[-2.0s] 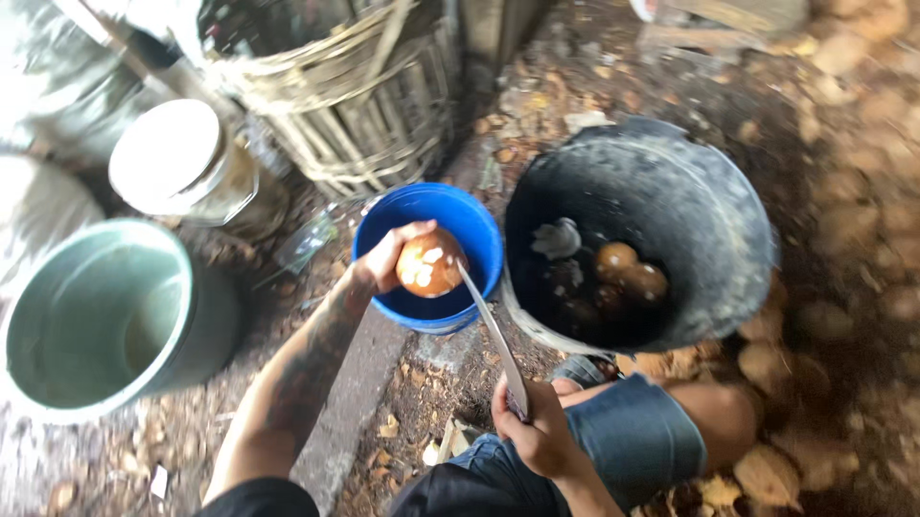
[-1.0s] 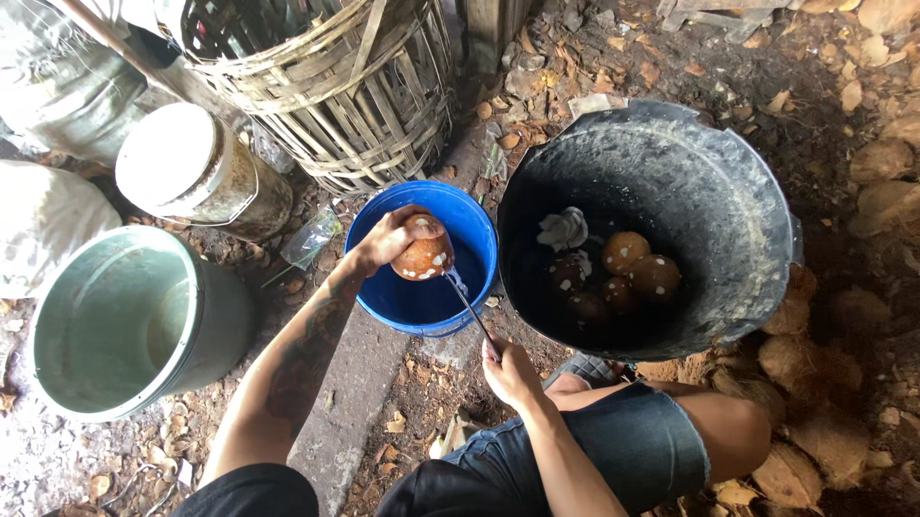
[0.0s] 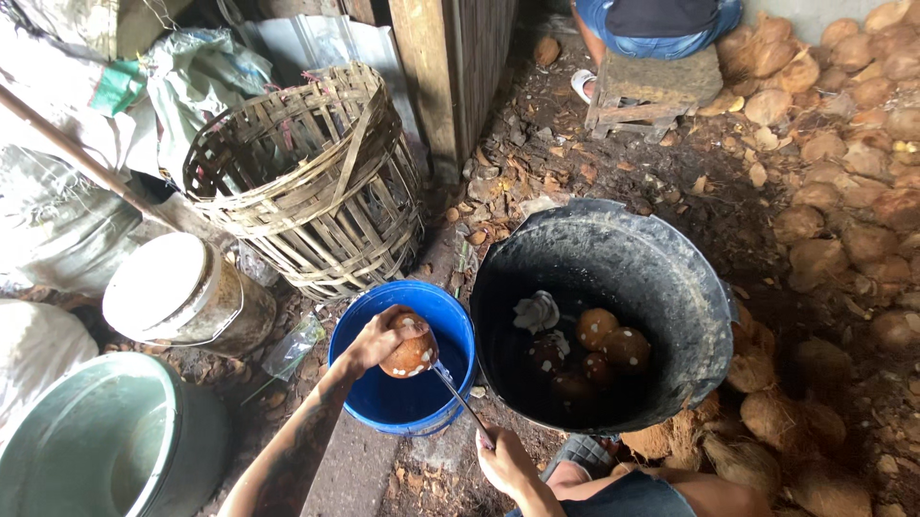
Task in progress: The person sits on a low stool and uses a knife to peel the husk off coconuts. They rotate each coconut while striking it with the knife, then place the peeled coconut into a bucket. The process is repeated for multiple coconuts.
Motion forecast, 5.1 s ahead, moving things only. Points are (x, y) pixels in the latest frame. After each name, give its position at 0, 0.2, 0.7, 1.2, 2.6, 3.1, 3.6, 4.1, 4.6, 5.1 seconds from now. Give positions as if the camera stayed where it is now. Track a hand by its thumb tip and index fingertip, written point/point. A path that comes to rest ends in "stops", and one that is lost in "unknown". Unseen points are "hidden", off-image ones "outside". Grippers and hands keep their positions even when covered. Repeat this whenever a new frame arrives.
peeled brown coconut with white spots: (407, 346) (408, 346) (408, 343) (411, 340) (427, 328) (595, 290) outside outside outside outside
curved knife with dark handle: (461, 399) (462, 400) (463, 400) (462, 402) (470, 391) (739, 464) outside outside outside outside
left hand: (425, 335)/(420, 326) (427, 335)/(419, 322) (428, 334)/(418, 318) (430, 336)/(422, 315) (448, 321)/(440, 310) (591, 259)/(610, 279) outside outside outside outside
right hand: (480, 444)/(483, 461) (482, 448)/(483, 460) (483, 450)/(485, 458) (479, 450)/(477, 458) (482, 450)/(486, 458) (638, 506)/(658, 512) outside outside outside outside

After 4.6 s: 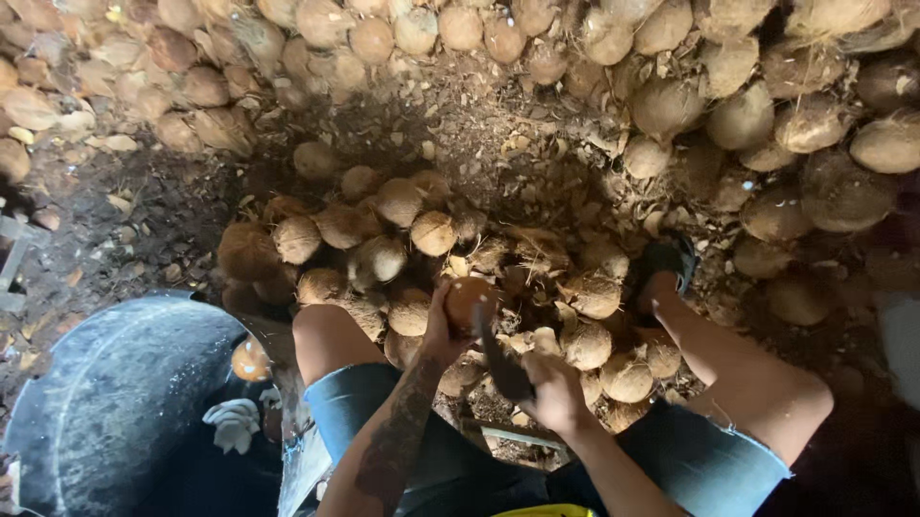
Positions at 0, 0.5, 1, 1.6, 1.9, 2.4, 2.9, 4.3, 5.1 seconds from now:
peeled brown coconut with white spots: (469, 304) (464, 306) (452, 307) (458, 326) (418, 288) (175, 343) (306, 384) hidden hidden
curved knife with dark handle: (497, 356) (523, 335) (548, 315) (540, 299) (530, 291) (530, 291) (530, 291) (530, 291) (545, 300)
left hand: (450, 287)/(472, 297) (442, 283)/(462, 295) (426, 295)/(443, 300) (445, 302)/(455, 309) (387, 268)/(412, 267) (130, 354)/(175, 333) (281, 362)/(291, 383) (350, 216)/(357, 207) (474, 383)/(450, 354)
right hand: (517, 383)/(524, 378) (520, 383)/(517, 374) (530, 369)/(554, 344) (534, 346)/(543, 340) (438, 266)/(443, 281) (189, 336)/(188, 317) (263, 345)/(262, 347) (578, 226)/(576, 231) (543, 360)/(563, 353)

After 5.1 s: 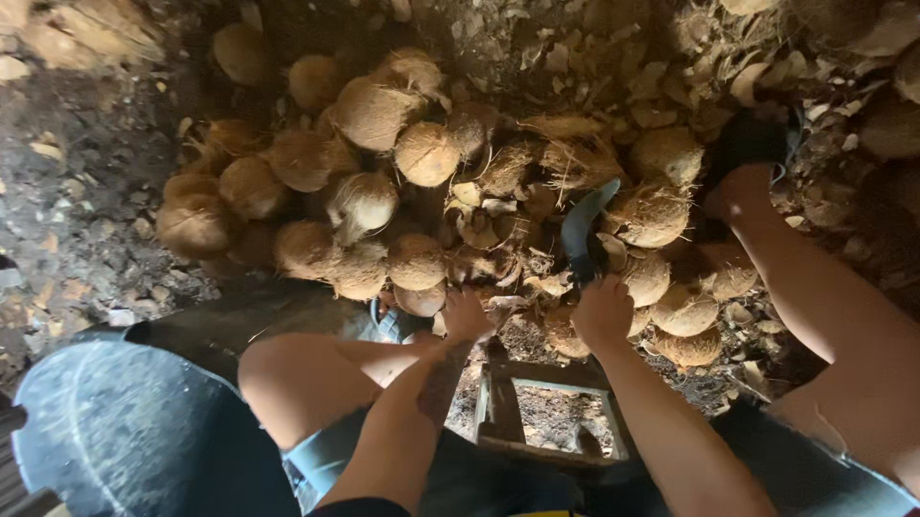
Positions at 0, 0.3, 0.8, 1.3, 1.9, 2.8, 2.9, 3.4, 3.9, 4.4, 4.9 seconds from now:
curved knife with dark handle: (581, 237) (571, 237) (611, 270) (630, 281) (664, 366) (588, 348) (648, 399) (609, 290) (567, 263) (578, 287) (589, 312)
fibrous brown coconut: (467, 319) (469, 318) (484, 323) (559, 336) (555, 417) (491, 373) (487, 353) (473, 348) (436, 328) (529, 419) (542, 405)
left hand: (499, 329)/(470, 295) (507, 328)/(463, 293) (512, 323)/(482, 294) (565, 335)/(494, 253) (501, 335)/(488, 275) (447, 343)/(483, 291) (447, 322)/(481, 284) (415, 295)/(468, 288) (387, 302)/(444, 273) (509, 346)/(531, 309) (505, 327)/(536, 293)
right hand: (578, 305)/(603, 292) (574, 309)/(590, 287) (589, 345)/(600, 329) (570, 329)/(596, 300) (597, 408)/(622, 366) (601, 431)/(620, 456) (611, 452)/(609, 449) (589, 356)/(602, 341) (566, 327)/(592, 294) (566, 307)/(555, 326) (794, 388)/(738, 481)

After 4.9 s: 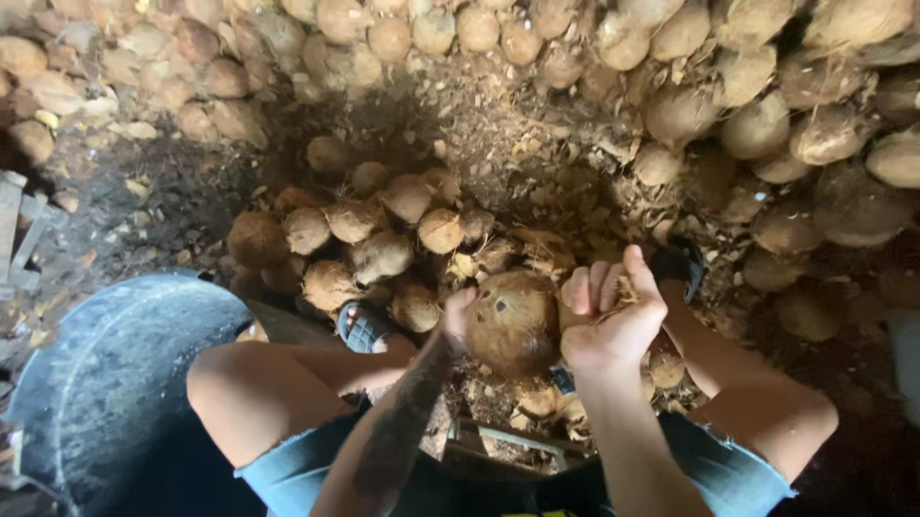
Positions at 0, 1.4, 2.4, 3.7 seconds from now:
curved knife with dark handle: (562, 378) (562, 378) (537, 315) (509, 375)
fibrous brown coconut: (512, 325) (462, 300) (458, 302) (456, 314)
strip of coconut husk: (622, 293) (651, 217) hidden hidden
left hand: (491, 292)/(513, 284) (426, 282)/(458, 284) (410, 276)/(436, 271) (428, 300)/(456, 301)
right hand: (640, 256)/(619, 314) (701, 216)/(681, 223) (538, 368)/(551, 366) (541, 401)/(523, 400)

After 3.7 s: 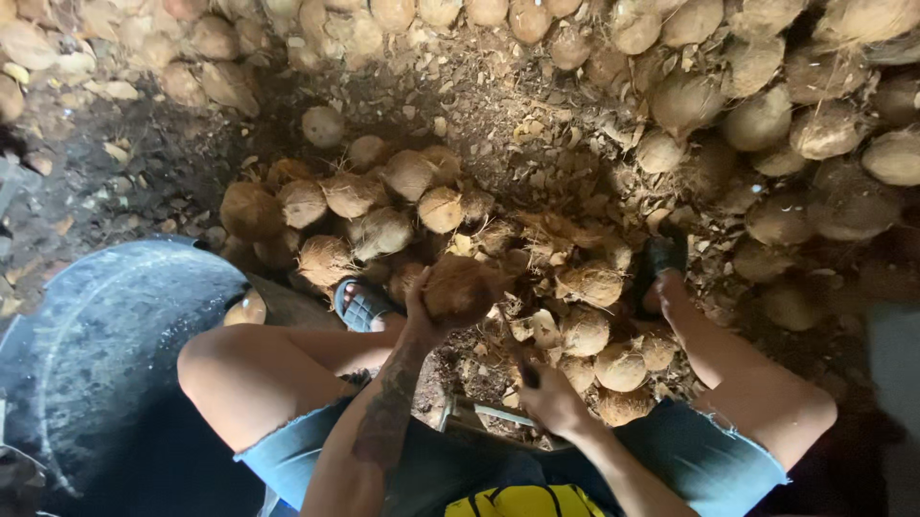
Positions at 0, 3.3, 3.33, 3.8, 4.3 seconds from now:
curved knife with dark handle: (516, 349) (589, 314) (611, 331) (543, 319) (522, 332)
left hand: (431, 277)/(458, 278) (437, 266)/(475, 267) (441, 268)/(474, 268) (445, 273)/(469, 270) (443, 280)/(461, 282)
right hand: (544, 376)/(526, 375) (547, 407)/(555, 423) (552, 417)/(561, 430) (533, 397)/(546, 408) (516, 412)/(526, 426)

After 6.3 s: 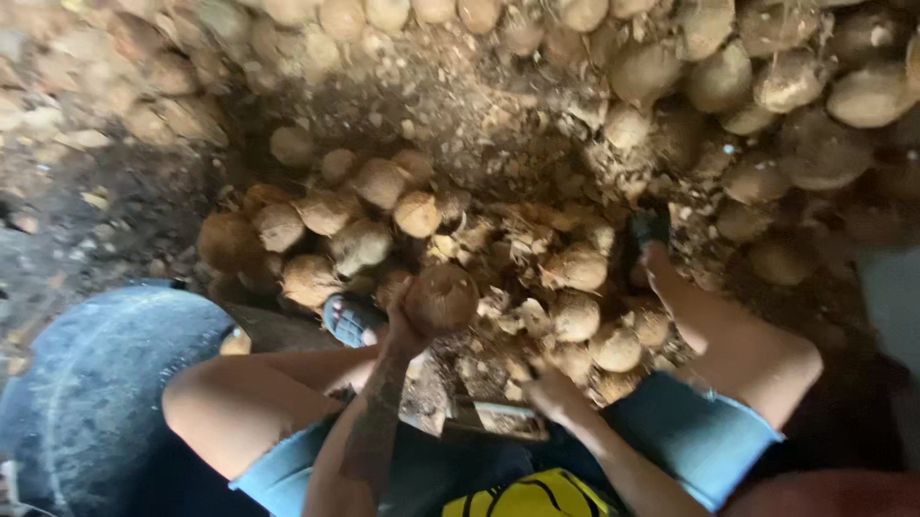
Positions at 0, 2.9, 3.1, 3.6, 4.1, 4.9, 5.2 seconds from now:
curved knife with dark handle: (526, 368) (535, 366) (555, 299) (526, 320) (545, 325) (593, 402) (548, 337)
left hand: (413, 287)/(445, 284) (396, 284)/(432, 270) (406, 272)/(444, 270) (415, 284)/(451, 282) (406, 289)/(428, 273) (417, 292)/(448, 294) (403, 283)/(443, 276)
right hand: (526, 398)/(526, 398) (524, 383)/(535, 406) (566, 347)/(558, 349) (523, 391)/(537, 404) (538, 375)/(549, 399) (540, 390)/(533, 397) (533, 372)/(546, 394)

